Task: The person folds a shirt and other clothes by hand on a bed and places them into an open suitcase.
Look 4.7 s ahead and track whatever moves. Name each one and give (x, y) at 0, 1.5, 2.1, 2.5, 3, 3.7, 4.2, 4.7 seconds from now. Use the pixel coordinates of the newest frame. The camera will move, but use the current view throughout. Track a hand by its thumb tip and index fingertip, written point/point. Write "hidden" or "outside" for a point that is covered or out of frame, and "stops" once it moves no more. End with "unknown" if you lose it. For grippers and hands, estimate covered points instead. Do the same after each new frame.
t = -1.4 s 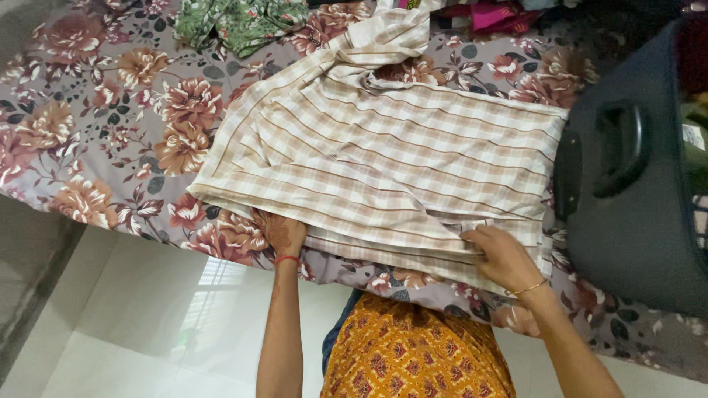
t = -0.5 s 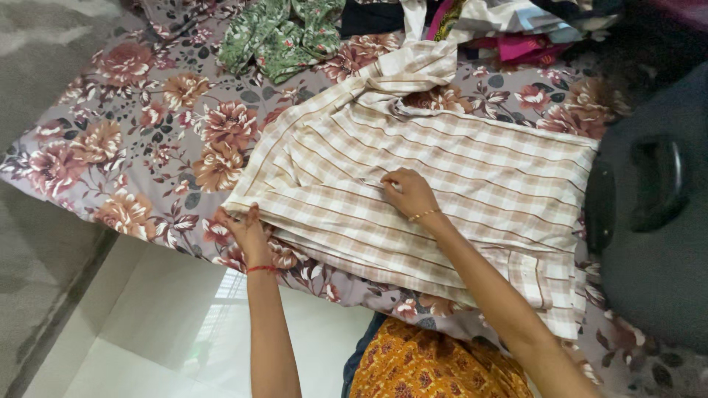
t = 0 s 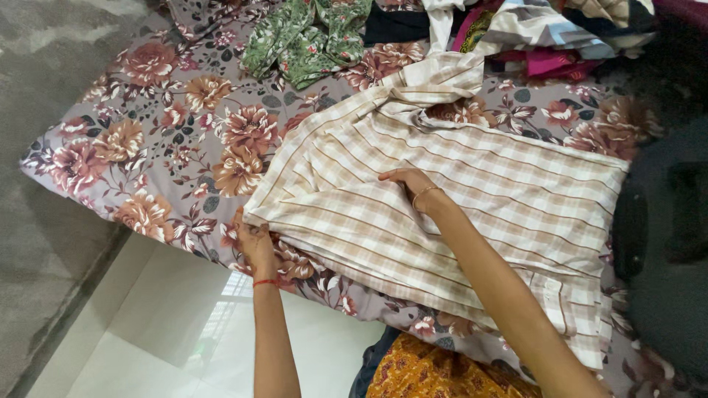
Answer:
beige and white plaid shirt: (431, 205) (428, 205) (433, 205) (435, 207) (429, 207) (429, 212) (416, 206) (421, 196)
left hand: (266, 222)/(241, 204) (414, 225)/(400, 196) (413, 226)/(401, 197) (418, 229)/(404, 199) (424, 235)/(407, 202) (424, 221)/(404, 196) (442, 158)/(436, 137) (425, 126)/(424, 111)
right hand: (389, 177)/(381, 178) (526, 283)/(537, 267) (547, 282)/(555, 277) (548, 279)/(562, 261) (498, 287)/(525, 257) (508, 274)/(527, 261) (558, 175)/(585, 154) (572, 165)/(596, 144)

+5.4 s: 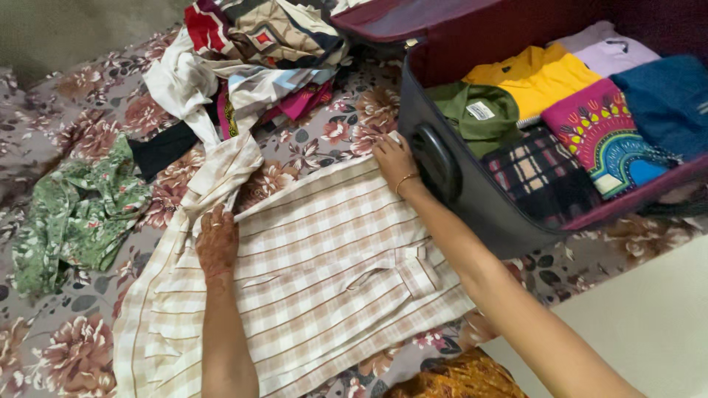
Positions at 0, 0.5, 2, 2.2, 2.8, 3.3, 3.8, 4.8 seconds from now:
beige and white plaid shirt: (288, 274) (283, 302) (287, 298) (291, 297) (287, 307) (301, 300) (294, 301) (296, 294)
left hand: (237, 226)/(229, 215) (232, 269)/(237, 256) (292, 233)/(282, 223) (292, 232)/(281, 223) (336, 241)/(309, 223) (337, 238)/(311, 220) (338, 241)/(312, 225) (306, 242)/(292, 232)
right hand: (380, 158)/(375, 152) (391, 199)/(393, 197) (387, 209)/(394, 187) (392, 195)/(401, 167) (346, 238)/(358, 203) (353, 235)/(364, 202) (353, 238)/(364, 206) (276, 222)/(259, 202)

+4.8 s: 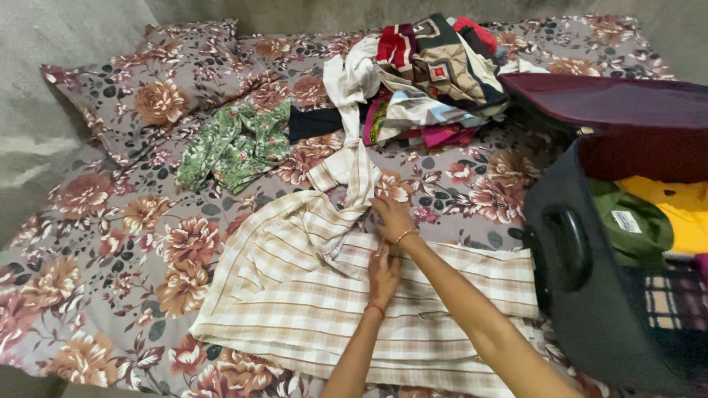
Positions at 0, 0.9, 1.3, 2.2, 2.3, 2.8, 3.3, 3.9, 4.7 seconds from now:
left hand: (397, 253)/(388, 239) (266, 195)/(283, 197) (271, 206)/(269, 208) (245, 240)/(239, 220) (236, 282)/(235, 255) (272, 331)/(270, 298) (313, 275)/(311, 252) (320, 250)/(308, 232) (337, 324)/(350, 331)
right hand: (377, 223)/(372, 201) (300, 288)/(283, 270) (315, 242)/(304, 233) (317, 288)/(316, 279) (324, 290)/(322, 281) (462, 312)/(475, 298) (466, 307)/(466, 298) (506, 319)/(520, 309) (388, 280)/(384, 270)

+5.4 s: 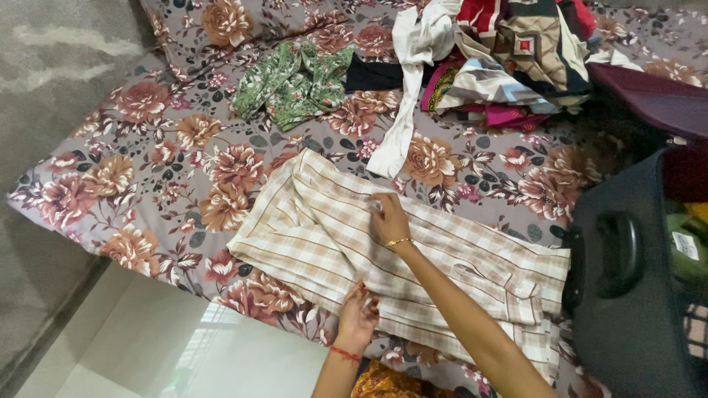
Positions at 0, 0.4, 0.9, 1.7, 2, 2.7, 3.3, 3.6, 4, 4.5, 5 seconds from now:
beige and white plaid shirt: (398, 260) (390, 255) (398, 267) (396, 266) (392, 261) (393, 266) (382, 258) (377, 258) (377, 259) (373, 252) (383, 258)
left hand: (359, 289)/(362, 283) (316, 225)/(312, 218) (284, 179)/(271, 165) (309, 158)/(297, 147) (302, 150)/(288, 140) (347, 192)/(330, 173) (436, 252)/(425, 223) (507, 323)/(502, 287) (508, 324)/(502, 289) (494, 311)/(497, 287) (489, 307)/(493, 286)
right hand: (374, 211)/(372, 200) (379, 245)/(381, 226) (353, 228)/(351, 207) (346, 212)/(353, 190) (339, 218)/(347, 191) (365, 245)/(380, 217) (524, 352)/(557, 346) (525, 357)/(567, 362) (525, 343)/(523, 334) (510, 339)/(506, 321) (558, 348)/(544, 323)

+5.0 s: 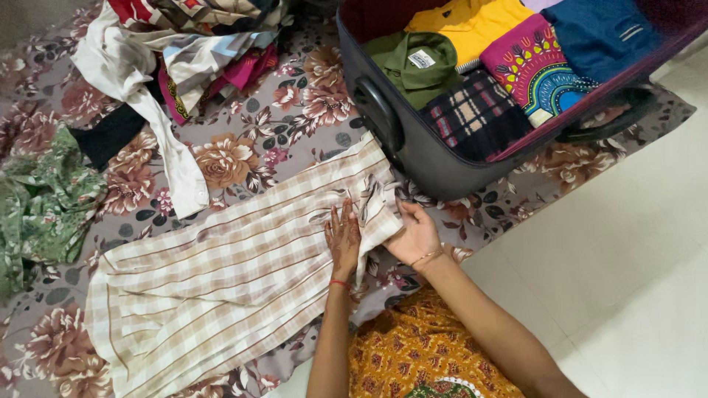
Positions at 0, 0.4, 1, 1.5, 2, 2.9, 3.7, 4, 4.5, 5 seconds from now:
beige and white plaid shirt: (243, 271) (231, 279) (231, 275) (229, 276) (257, 266) (229, 285) (220, 285) stops
left hand: (354, 219)/(348, 201) (327, 213)/(335, 197) (325, 221)/(335, 214) (311, 222)/(331, 211) (399, 231)/(393, 201) (274, 250)/(293, 229) (265, 276)/(252, 265) (274, 276)/(268, 274) (268, 275)/(264, 274) (256, 265)/(250, 264)
right hand: (406, 204)/(385, 196) (366, 200)/(348, 194) (383, 190)/(383, 185) (369, 171)/(373, 172) (392, 204)/(384, 195) (292, 236)/(280, 222) (289, 258)/(285, 248) (276, 251)/(271, 242) (279, 246)/(276, 246) (278, 236)/(269, 234)

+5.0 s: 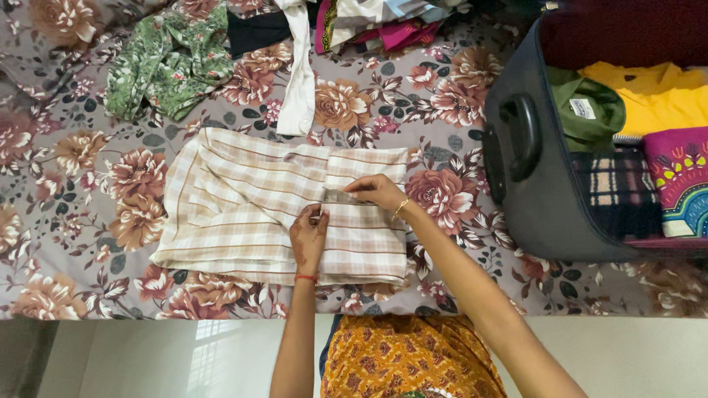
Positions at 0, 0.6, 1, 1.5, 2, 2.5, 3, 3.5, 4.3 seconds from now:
left hand: (327, 212)/(321, 208) (327, 208)/(323, 205) (330, 208)/(321, 202) (345, 161)/(338, 153) (328, 158)/(321, 146) (367, 220)/(365, 204) (370, 220)/(360, 196) (369, 220)/(362, 197) (367, 218)/(366, 200)
right hand: (355, 197)/(347, 191) (352, 205)/(346, 204) (361, 204)/(359, 194) (351, 243)/(352, 215) (345, 246)/(349, 213) (359, 244)/(360, 216) (381, 201)/(384, 178) (387, 213)/(402, 188) (393, 230)/(395, 186)

